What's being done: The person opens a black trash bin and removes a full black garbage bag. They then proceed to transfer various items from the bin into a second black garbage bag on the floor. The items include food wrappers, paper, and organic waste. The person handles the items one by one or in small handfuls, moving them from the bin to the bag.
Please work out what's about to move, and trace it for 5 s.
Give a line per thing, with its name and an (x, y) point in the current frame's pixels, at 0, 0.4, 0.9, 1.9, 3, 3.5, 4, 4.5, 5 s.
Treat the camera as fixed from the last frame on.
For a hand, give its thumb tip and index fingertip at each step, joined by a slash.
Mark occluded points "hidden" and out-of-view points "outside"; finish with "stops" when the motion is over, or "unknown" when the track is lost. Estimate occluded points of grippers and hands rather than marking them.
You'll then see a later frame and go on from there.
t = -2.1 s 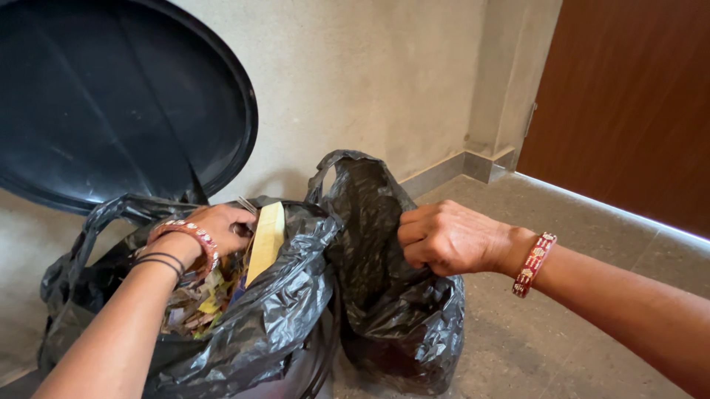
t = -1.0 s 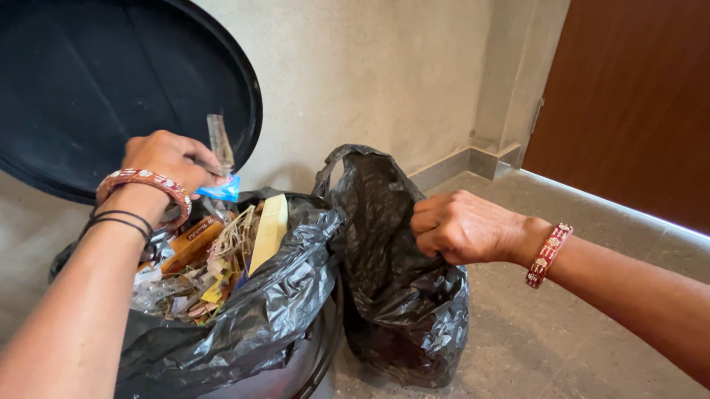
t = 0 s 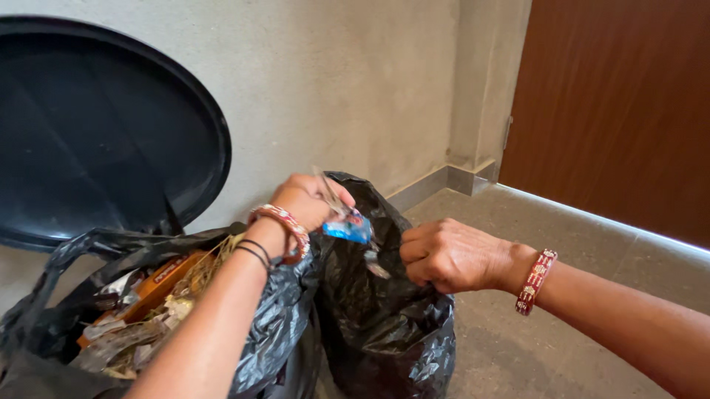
bundle of straw and printed paper: (155, 327) (155, 327) (155, 327) (152, 278) (178, 298) (140, 273) (164, 307) (169, 305) (130, 286)
left hand: (343, 213)/(348, 206) (340, 222)/(345, 185) (223, 262)/(206, 257) (173, 237)/(182, 230) (182, 309)/(223, 235) (139, 252)/(147, 225) (173, 335)/(155, 313) (188, 301)/(192, 293) (150, 267)/(140, 244)

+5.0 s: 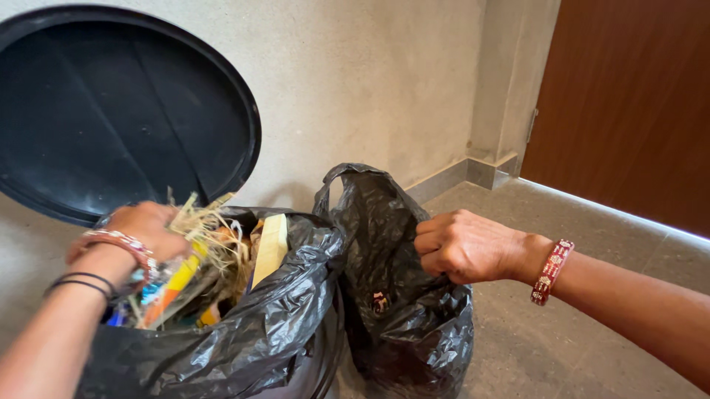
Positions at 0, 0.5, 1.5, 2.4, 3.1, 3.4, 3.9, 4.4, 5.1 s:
bundle of straw and printed paper: (183, 260) (145, 241) (168, 174) (196, 264) (194, 271) (210, 269) (167, 230) (152, 201) (225, 159)
left hand: (186, 250)/(177, 228) (132, 226)/(110, 196) (155, 121)/(114, 84) (211, 272)/(182, 228) (199, 304)/(147, 207) (208, 311)/(176, 254) (173, 237)/(132, 223) (160, 201)/(117, 192) (237, 155)/(199, 129)

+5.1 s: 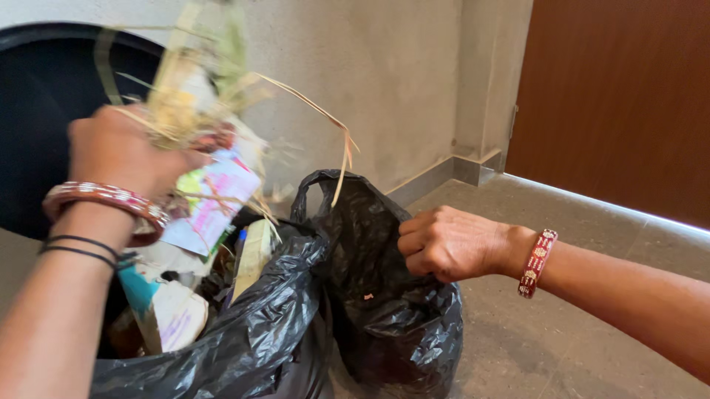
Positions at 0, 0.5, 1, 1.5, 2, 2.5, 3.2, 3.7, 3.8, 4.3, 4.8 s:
small black garbage bag: (388, 297) (407, 320) (416, 316) (416, 316) (405, 311) (405, 309) (411, 321) (420, 320) (424, 320) (436, 316) (444, 308)
bundle of straw and printed paper: (194, 166) (293, 220) (302, 221) (295, 226) (282, 222) (300, 217) (347, 272) (413, 270) stops
left hand: (209, 161)/(168, 136) (354, 243)/(359, 227) (365, 289)/(363, 285) (363, 251)/(360, 253) (351, 224)/(354, 220) (355, 263)/(345, 270) (395, 301)/(399, 295) (364, 262)/(360, 240) (351, 242)/(346, 219) (326, 262)/(320, 258) (352, 279)/(336, 268)
right hand: (435, 279)/(441, 261) (446, 290)/(452, 269) (456, 309)/(463, 294) (435, 283)/(433, 266) (442, 246)/(454, 250) (426, 223)/(434, 230) (409, 248)/(423, 250) (451, 270)/(467, 264) (469, 282)/(484, 270) (507, 252)/(518, 242) (520, 270)/(520, 263)

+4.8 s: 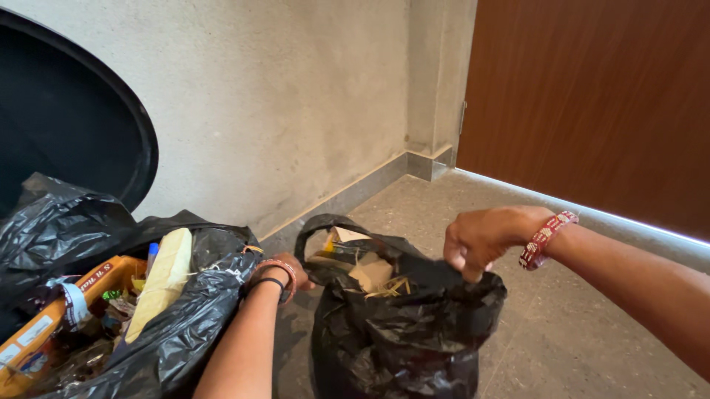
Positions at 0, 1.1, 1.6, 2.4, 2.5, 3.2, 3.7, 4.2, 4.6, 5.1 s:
small black garbage bag: (399, 319) (394, 292) (371, 301) (376, 308) (370, 302) (381, 318) (346, 308) (344, 306) (346, 311) (353, 313)
left hand: (309, 286)/(292, 275) (297, 196)/(307, 189) (289, 263)/(284, 243) (314, 284)/(306, 252) (309, 281)/(309, 249) (320, 306)/(308, 289) (291, 308)/(290, 280) (288, 325)/(291, 299) (301, 314)/(293, 290) (315, 253)/(312, 251)
right hand: (475, 276)/(475, 268) (453, 247)/(444, 242) (462, 289)/(452, 280) (418, 263)/(396, 227) (411, 248)/(390, 211) (331, 202)/(315, 161) (337, 252)/(315, 238) (365, 238)/(356, 221) (367, 279)/(363, 263) (375, 252)/(363, 231)

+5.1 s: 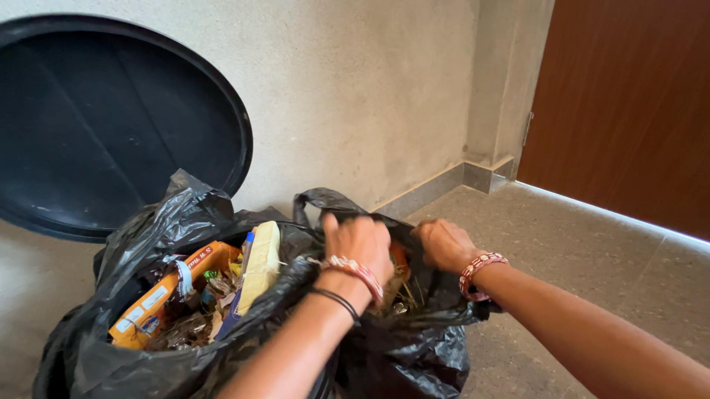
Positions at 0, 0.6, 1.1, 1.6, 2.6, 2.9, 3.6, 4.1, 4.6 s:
small black garbage bag: (405, 313) (393, 305) (396, 301) (395, 304) (399, 301) (401, 300) (400, 301) (396, 304) (405, 307)
handful of wrappers with a blue-capped pen: (205, 303) (205, 303) (205, 303) (216, 287) (171, 247) (169, 239) (179, 311) (223, 171) (409, 198)
left hand: (380, 251)/(376, 249) (269, 265)/(241, 262) (227, 236)/(222, 248) (226, 292)/(226, 272) (179, 234)/(179, 235) (177, 218)/(167, 229) (149, 324)/(155, 297) (217, 187)/(199, 162) (368, 202)/(390, 196)
right hand: (429, 255)/(417, 235) (435, 264)/(406, 245) (443, 265)/(412, 243) (440, 265)/(406, 247) (458, 262)/(423, 243) (463, 262)/(427, 245) (462, 262)/(426, 249) (461, 262)/(425, 248) (472, 268)/(436, 250)

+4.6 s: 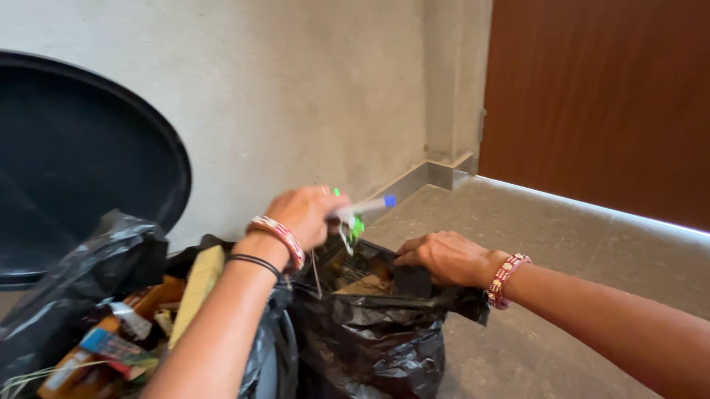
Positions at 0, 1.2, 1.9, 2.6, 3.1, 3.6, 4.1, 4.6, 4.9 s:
small black garbage bag: (372, 324) (379, 324) (383, 292) (391, 296) (380, 344) (386, 356) (388, 337) stops
handful of scraps with blue wrapper and stalks: (117, 352) (117, 352) (96, 346) (100, 379) (129, 285) (168, 249) (298, 228) (376, 278) (365, 277)
left hand: (322, 219)/(344, 211) (320, 357)/(321, 343) (335, 352)/(333, 340) (330, 339)/(328, 327) (323, 350)/(321, 337) (318, 342)/(313, 332) (305, 349)/(306, 336) (308, 344)/(304, 328) (304, 356)/(305, 330)
right hand: (437, 276)/(399, 261) (374, 253)/(365, 249) (163, 379)/(143, 349) (110, 378)/(112, 372) (151, 259)/(131, 246) (195, 228)/(168, 209) (323, 217)/(302, 203) (386, 281)/(377, 281) (372, 267)/(374, 275)

